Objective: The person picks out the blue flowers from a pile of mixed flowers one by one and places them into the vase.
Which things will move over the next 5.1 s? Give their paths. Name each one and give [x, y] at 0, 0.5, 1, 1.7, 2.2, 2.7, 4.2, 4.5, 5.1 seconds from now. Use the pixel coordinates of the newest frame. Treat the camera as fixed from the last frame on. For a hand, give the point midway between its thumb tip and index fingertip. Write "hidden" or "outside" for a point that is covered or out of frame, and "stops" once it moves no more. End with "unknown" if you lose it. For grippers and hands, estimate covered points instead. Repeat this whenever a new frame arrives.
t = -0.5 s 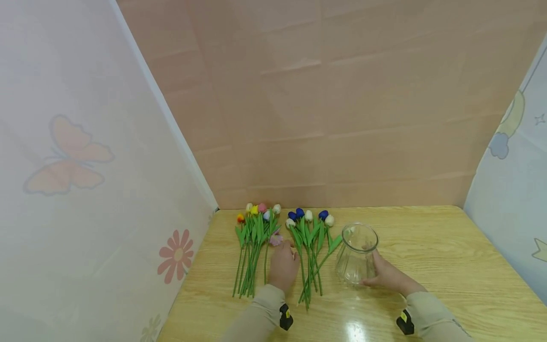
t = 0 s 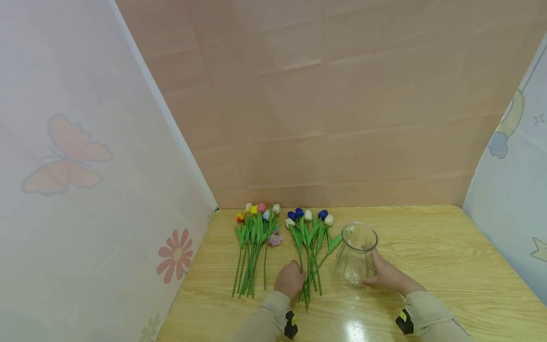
white tulip: [298, 247] [296, 247] [289, 245] [260, 203] [242, 236] stops
left hand: [307, 277] [304, 278] [293, 268] [267, 241] [247, 260] [246, 268] [310, 268] [314, 277] [312, 275]

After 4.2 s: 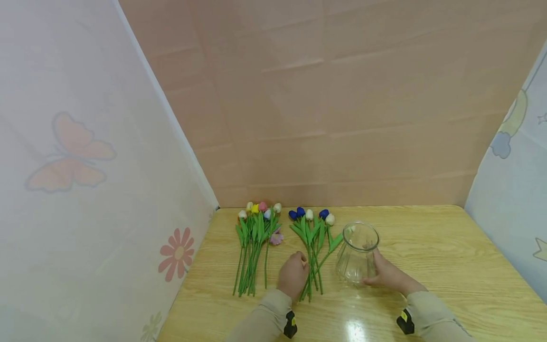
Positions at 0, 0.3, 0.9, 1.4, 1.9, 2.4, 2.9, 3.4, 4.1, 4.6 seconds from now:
white tulip: [309, 241] [309, 241] [310, 241] [309, 242] [307, 241] [301, 216] [263, 205] [251, 224] [252, 229] [252, 229]
left hand: [311, 267] [315, 276] [312, 275] [311, 266] [310, 259] [303, 246] [272, 241] [257, 251] [257, 257] unknown

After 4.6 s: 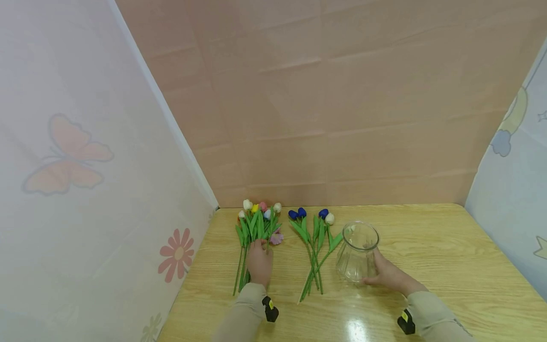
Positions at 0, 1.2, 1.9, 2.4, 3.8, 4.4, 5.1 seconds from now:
white tulip: [320, 242] [320, 242] [320, 242] [320, 243] [284, 207] [255, 217] [255, 225]

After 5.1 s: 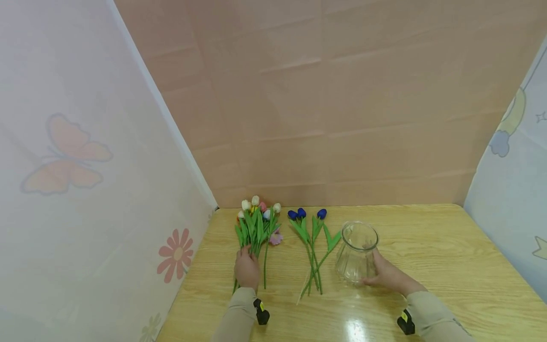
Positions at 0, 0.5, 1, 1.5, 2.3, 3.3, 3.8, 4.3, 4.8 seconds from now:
blue tulip: [305, 236] [305, 236] [305, 236] [305, 236] [304, 237] [299, 209] [312, 214] [316, 218] [315, 217]
left hand: [255, 253] [264, 245] [297, 245] [317, 266] [316, 270] [304, 241] [312, 252] stops
right hand: [368, 265] [367, 266] [368, 266] [368, 266] [369, 265] [368, 264] [369, 264] [372, 266] [392, 226]

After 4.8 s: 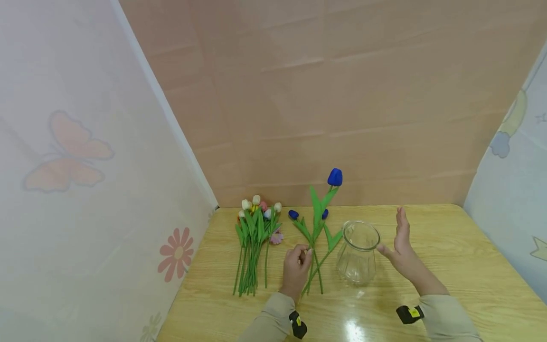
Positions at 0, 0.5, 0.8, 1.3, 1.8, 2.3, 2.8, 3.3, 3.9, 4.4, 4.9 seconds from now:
blue tulip: [317, 217] [318, 218] [322, 219] [329, 220] [377, 203] [386, 208] [358, 234] [356, 230] stops
right hand: [394, 226] [336, 227] [337, 215] [340, 215] [392, 198] [408, 204] [365, 224] [367, 214] [390, 235] [375, 264] [376, 268]

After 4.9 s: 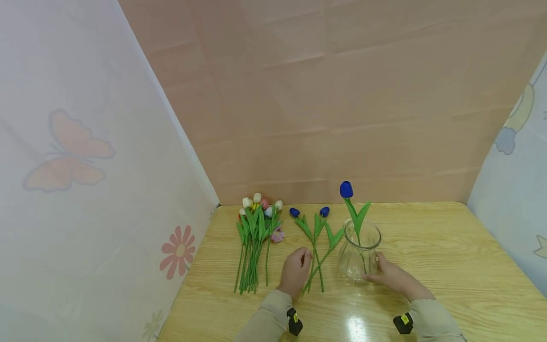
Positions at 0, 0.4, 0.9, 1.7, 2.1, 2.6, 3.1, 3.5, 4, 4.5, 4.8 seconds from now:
blue tulip: [317, 233] [317, 233] [317, 233] [318, 235] [312, 234] [308, 204] [312, 205] [314, 208] [318, 210] [322, 213] [326, 213]
left hand: [316, 259] [318, 267] [319, 270] [312, 265] [309, 255] [305, 246] [306, 251] [308, 252] [310, 254] [313, 255] [317, 255]

